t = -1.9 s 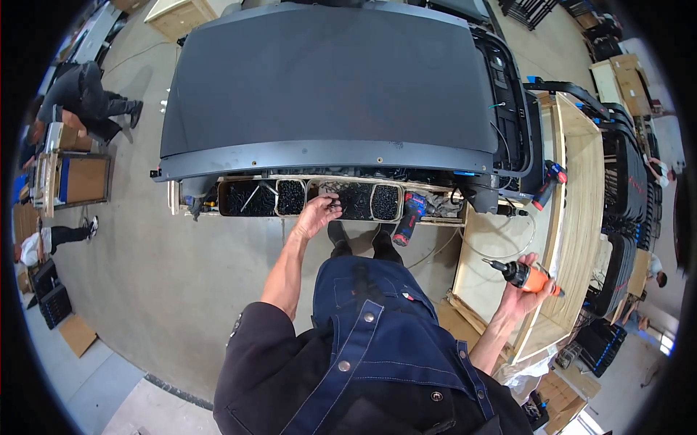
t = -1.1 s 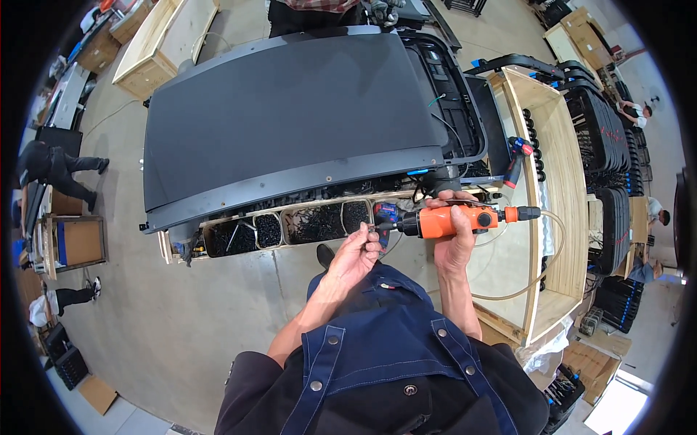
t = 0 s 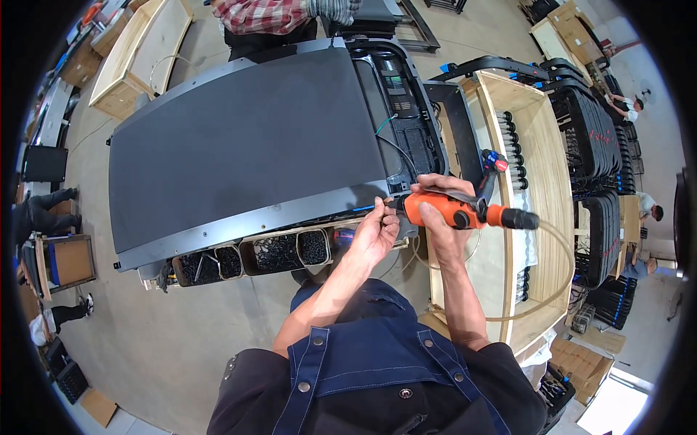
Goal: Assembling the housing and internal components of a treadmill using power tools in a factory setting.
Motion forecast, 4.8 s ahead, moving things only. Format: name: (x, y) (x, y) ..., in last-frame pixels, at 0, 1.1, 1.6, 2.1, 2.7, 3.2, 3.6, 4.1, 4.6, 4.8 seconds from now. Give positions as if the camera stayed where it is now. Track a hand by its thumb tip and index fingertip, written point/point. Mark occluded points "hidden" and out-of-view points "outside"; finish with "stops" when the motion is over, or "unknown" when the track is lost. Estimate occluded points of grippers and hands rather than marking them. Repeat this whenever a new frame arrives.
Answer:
orange pneumatic screwdriver: (446, 211) (411, 178) (414, 226) (356, 242) (256, 224) (259, 219) (244, 236) (219, 242) (148, 255) (141, 253)
handful of small screws: (387, 211) hidden (335, 242) (302, 241) (281, 250) (264, 257) (251, 262) (222, 259) hidden hidden
left hand: (376, 198)/(389, 201) (360, 237)/(371, 233) (317, 233)/(331, 231) (285, 234)/(299, 231) (278, 233)/(294, 239) (273, 253)/(287, 256) (237, 252)/(249, 251) (208, 254)/(219, 252) (186, 243)/(198, 244) (190, 250)/(204, 253)
right hand: (423, 206)/(441, 182) (376, 189)/(380, 165) (405, 228)/(411, 192) (345, 242)/(360, 208) (237, 232)/(236, 208) (243, 226)/(237, 208) (230, 244)/(234, 208) (209, 242)/(213, 210) (144, 261)/(141, 236) (140, 261)/(133, 242)

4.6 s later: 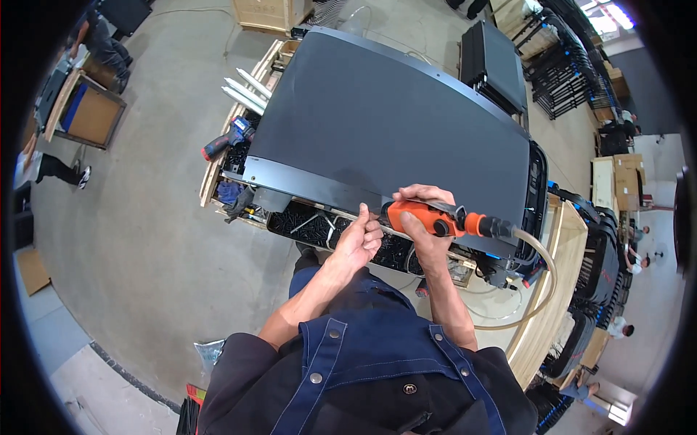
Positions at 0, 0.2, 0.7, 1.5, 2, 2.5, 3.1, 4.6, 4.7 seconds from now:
orange pneumatic screwdriver: (430, 219) (414, 209) (402, 206) (426, 216) (362, 193) (268, 153) (249, 161) (471, 277) (473, 273)
handful of small screws: hidden hidden hidden (328, 239) (292, 215) hidden hidden hidden hidden
left hand: (362, 204)/(376, 213) (362, 212)/(377, 224) (355, 237)/(365, 238) (321, 231)/(327, 228) (281, 204)/(290, 201) (268, 184)/(279, 187) (284, 212)/(294, 220) (370, 258)/(373, 260) (378, 259)/(380, 262)
right hand: (406, 216)/(427, 193) (380, 207)/(397, 186) (368, 206)/(381, 186) (422, 216)/(431, 187) (346, 190)/(361, 162) (238, 165)/(242, 135) (222, 171)/(222, 147) (470, 275)/(474, 273) (473, 278)/(478, 276)

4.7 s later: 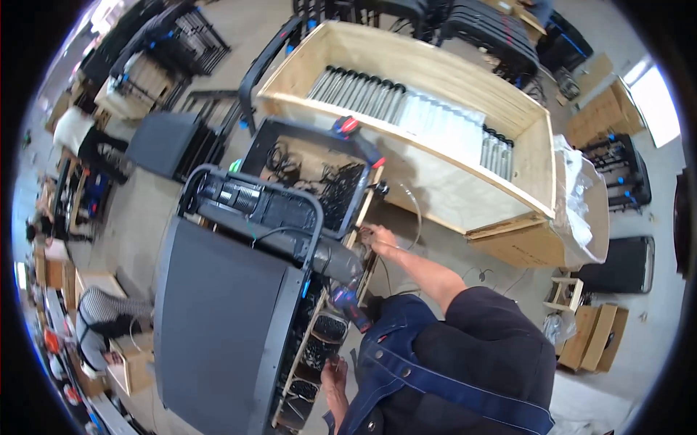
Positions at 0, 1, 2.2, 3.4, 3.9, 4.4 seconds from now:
orange pneumatic screwdriver: (366, 234) hidden (361, 182) hidden hidden hidden
steel roller with black pulley: (394, 105) (400, 117) (390, 201) (339, 196) (363, 241) (363, 265)
black rubber drive belt: hidden hidden (322, 176) (321, 181) (356, 227) (342, 233)
left hand: (330, 353)/(334, 351) (413, 314)/(415, 320) (404, 231)/(395, 223) (349, 198)/(325, 203) (364, 231)/(336, 232) (341, 261)/(330, 240)
right hand: (373, 235)/(373, 223) (389, 147)/(394, 150) (326, 173)/(321, 174) (324, 164)/(323, 174) (357, 224)/(352, 225) (365, 243)/(341, 220)

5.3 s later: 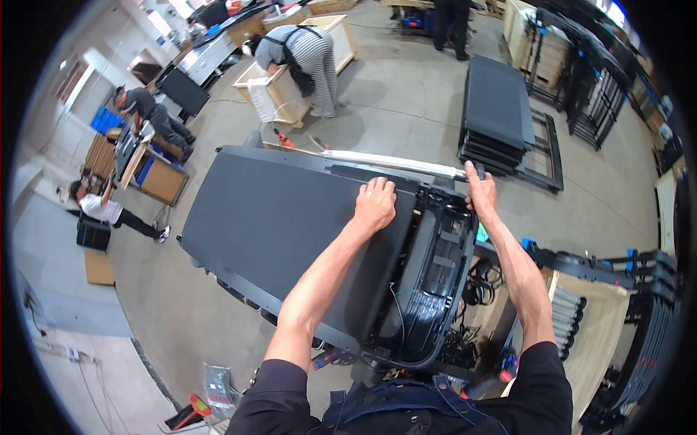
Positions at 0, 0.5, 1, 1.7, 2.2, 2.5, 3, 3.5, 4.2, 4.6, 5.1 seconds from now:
steel roller with black pulley: (397, 164) (387, 175) (378, 181) (384, 355) (373, 350) (361, 348) (377, 347) (380, 350) hidden hidden hidden
black rubber drive belt: (479, 172) (406, 153) (379, 174) (444, 189) hidden hidden hidden (447, 196) stops
long black bolt: hidden hidden hidden hidden hidden hidden hidden hidden hidden (457, 346) (399, 362)
left hand: (395, 196)/(392, 185) (385, 204)/(381, 192) (354, 355)/(351, 350) (383, 364)/(379, 362) (370, 360)/(366, 360) (359, 352)/(358, 352) (375, 357)/(370, 358) (381, 353)/(370, 350) (376, 351)/(366, 347) (366, 357)/(367, 349) (374, 348)/(383, 351)
right hand: (468, 164)/(473, 180) (393, 150)/(406, 162) (378, 163)/(390, 171) (446, 192)/(455, 203) (428, 184)/(436, 190) (422, 179)/(430, 185) (435, 180)/(440, 188) (472, 193)/(469, 197) (440, 343)/(441, 340) (459, 343)/(458, 345) (402, 371)/(405, 369)

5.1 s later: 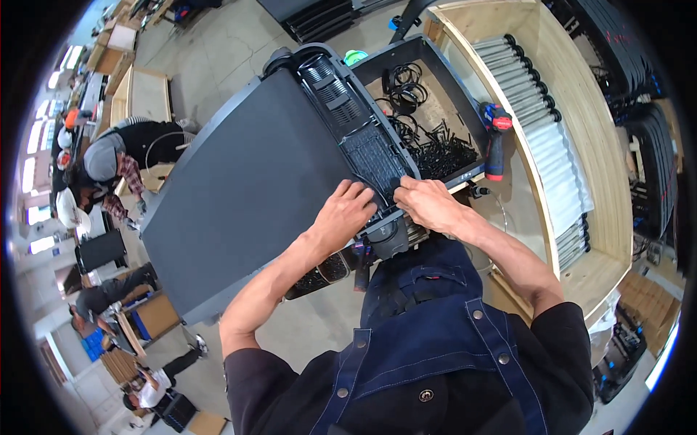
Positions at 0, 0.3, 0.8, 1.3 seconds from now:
long black bolt: (394, 202) (383, 206) (370, 204) hidden
left hand: (360, 214)/(370, 208) (351, 218)/(364, 208) (357, 222)/(357, 213) (356, 222)/(354, 216)
right hand: (407, 206)/(407, 202) (404, 209)/(401, 205) (388, 212)/(385, 210) (478, 150)/(490, 141)

